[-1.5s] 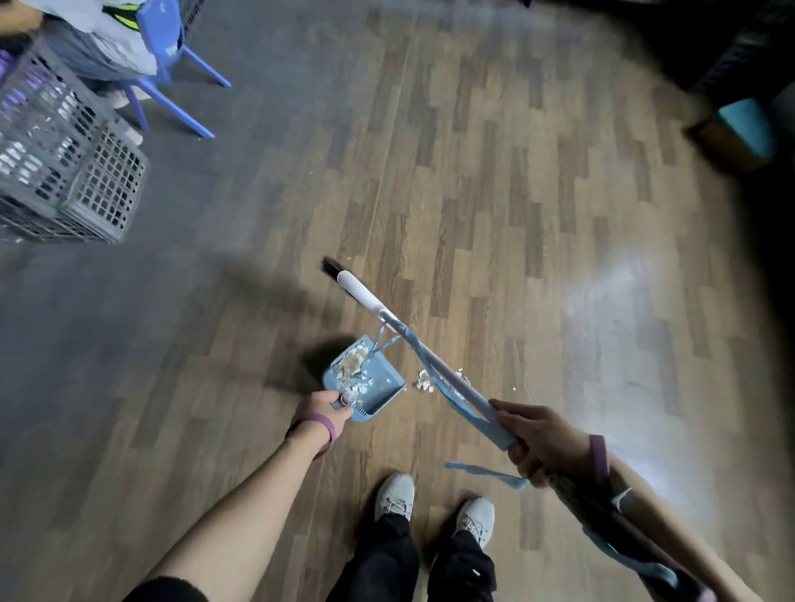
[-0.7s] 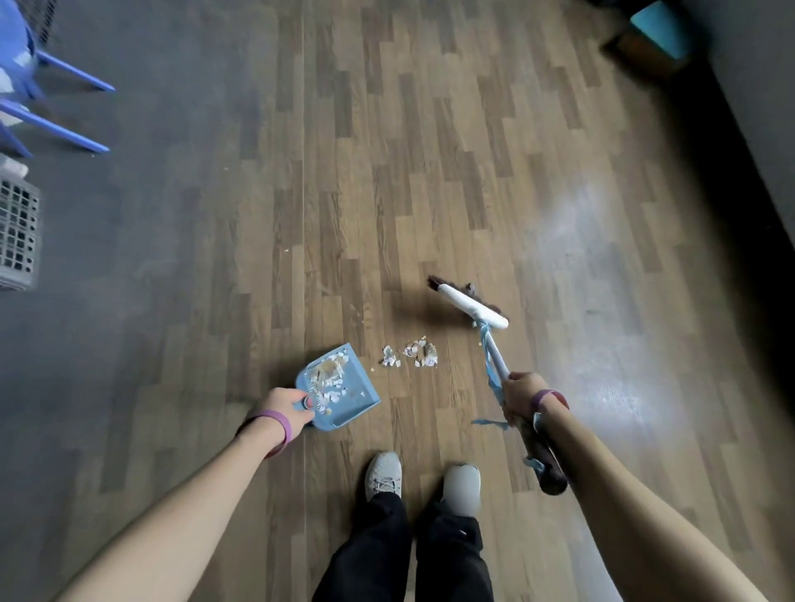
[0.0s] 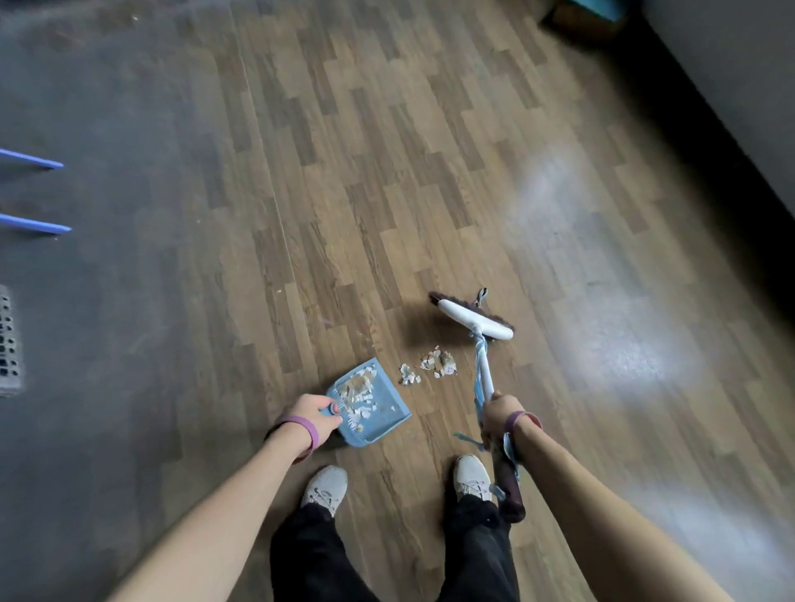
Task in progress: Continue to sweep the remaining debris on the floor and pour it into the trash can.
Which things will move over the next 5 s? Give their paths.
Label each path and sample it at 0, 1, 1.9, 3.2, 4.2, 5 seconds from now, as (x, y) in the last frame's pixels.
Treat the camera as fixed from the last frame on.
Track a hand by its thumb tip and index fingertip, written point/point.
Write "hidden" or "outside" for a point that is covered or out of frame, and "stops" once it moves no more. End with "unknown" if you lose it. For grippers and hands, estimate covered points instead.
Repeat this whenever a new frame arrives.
broom with white head and blue cloth strips: (483, 362) (357, 408) (344, 404) (273, 400) (384, 430) outside
blue long-handled dustpan: (366, 402) (311, 406) (299, 403) (264, 396) (286, 421) (677, 507)
pile of paper scraps: (430, 365) (362, 387) (339, 399) (317, 402) (351, 380) (553, 390)
left hand: (338, 417)/(340, 417) (285, 421)/(284, 421) (265, 424)/(265, 428) (226, 423)/(222, 428) (261, 424)/(261, 431) (623, 472)/(628, 469)
right hand: (484, 416)/(485, 407) (374, 465)/(354, 463) (354, 454)/(342, 446) (318, 444)/(307, 436) (426, 500)/(416, 503) outside

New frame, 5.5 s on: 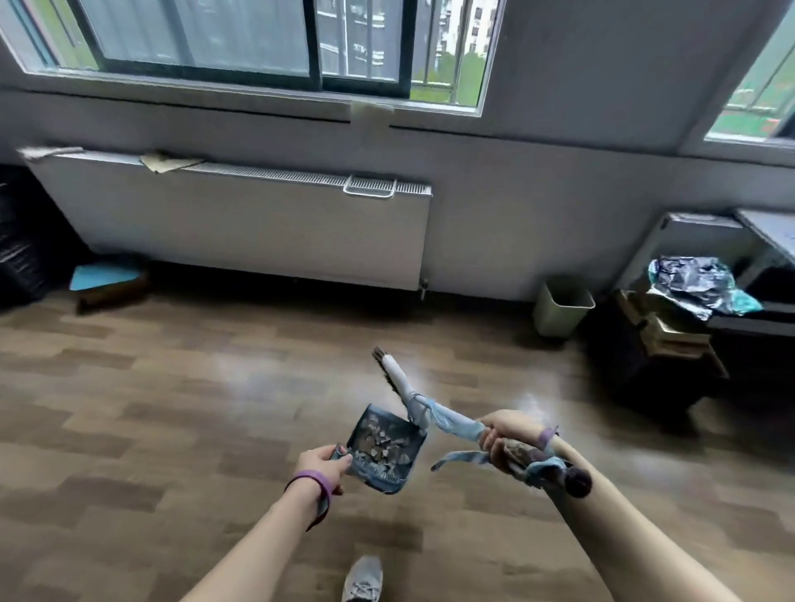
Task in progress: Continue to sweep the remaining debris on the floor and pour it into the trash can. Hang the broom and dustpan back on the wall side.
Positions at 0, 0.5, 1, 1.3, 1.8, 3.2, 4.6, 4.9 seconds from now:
broom with white head and blue cloth strips: (445, 420) (489, 312) (558, 251) (586, 223) (622, 185) (672, 190) (683, 202) (687, 188)
blue long-handled dustpan: (383, 449) (429, 338) (499, 279) (526, 250) (564, 211) (610, 204) (618, 209) (626, 204)
pile of paper scraps: (381, 452) (428, 337) (499, 279) (525, 249) (562, 210) (614, 205) hidden hidden
left hand: (350, 460)/(349, 450) (401, 341)/(402, 340) (473, 272)/(474, 273) (507, 242)/(506, 243) (548, 209)/(550, 208) (604, 223)/(602, 227) (608, 232)/(604, 236) (616, 211)/(617, 215)
right hand: (476, 426)/(482, 434) (510, 329)/(519, 321) (576, 262)/(588, 256) unknown

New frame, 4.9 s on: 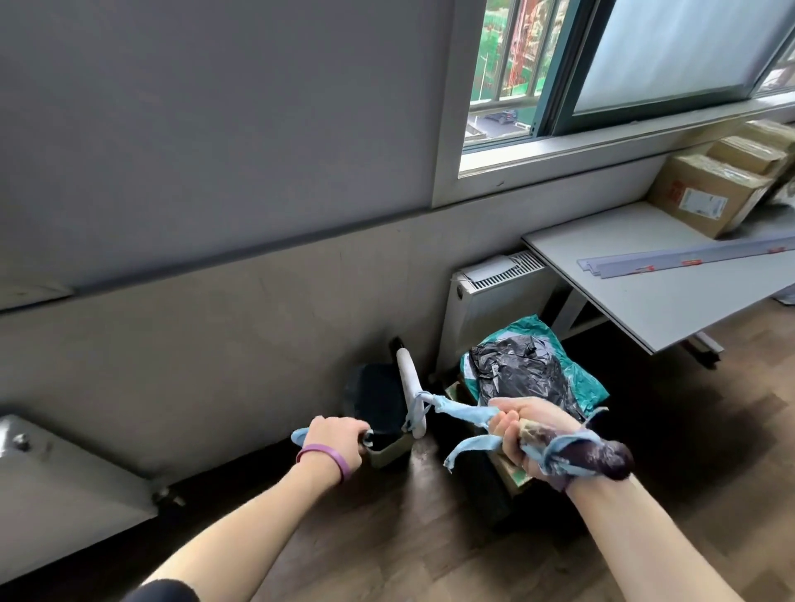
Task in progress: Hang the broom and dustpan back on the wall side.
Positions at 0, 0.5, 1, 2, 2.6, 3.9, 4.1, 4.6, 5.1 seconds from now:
broom with white head and blue cloth strips: (462, 411) (386, 285) (199, 345) outside outside outside outside outside outside
blue long-handled dustpan: (374, 403) (325, 404) (190, 397) (9, 284) (48, 237) (53, 223) (50, 224) (36, 224) (33, 226)
left hand: (359, 441)/(367, 435) (269, 300)/(264, 297) (151, 256)/(121, 260) outside/(11, 257) outside outside outside outside outside
right hand: (488, 405)/(497, 416) (381, 126)/(376, 178) (163, 307)/(172, 313) outside outside (11, 108)/(3, 75) (9, 115)/(9, 80) (2, 119)/(29, 66) outside

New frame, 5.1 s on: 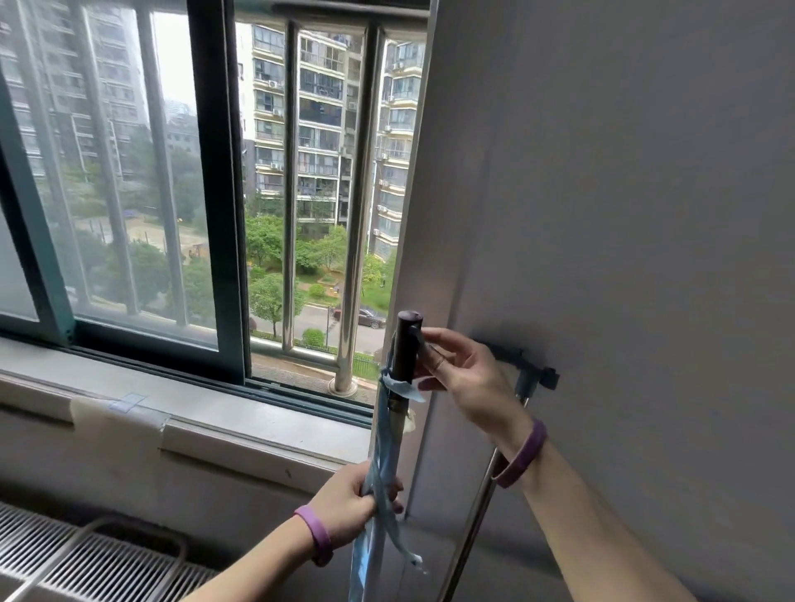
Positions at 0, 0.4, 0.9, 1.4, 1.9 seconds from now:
left hand: (382, 493)/(397, 494) (403, 508)/(401, 507) (394, 518)/(391, 513) (391, 513)/(384, 513) (394, 519)/(384, 521)
right hand: (419, 350)/(405, 334) (434, 320)/(415, 318) (429, 329)/(420, 315) (427, 336)/(423, 331) (418, 376)/(414, 362)

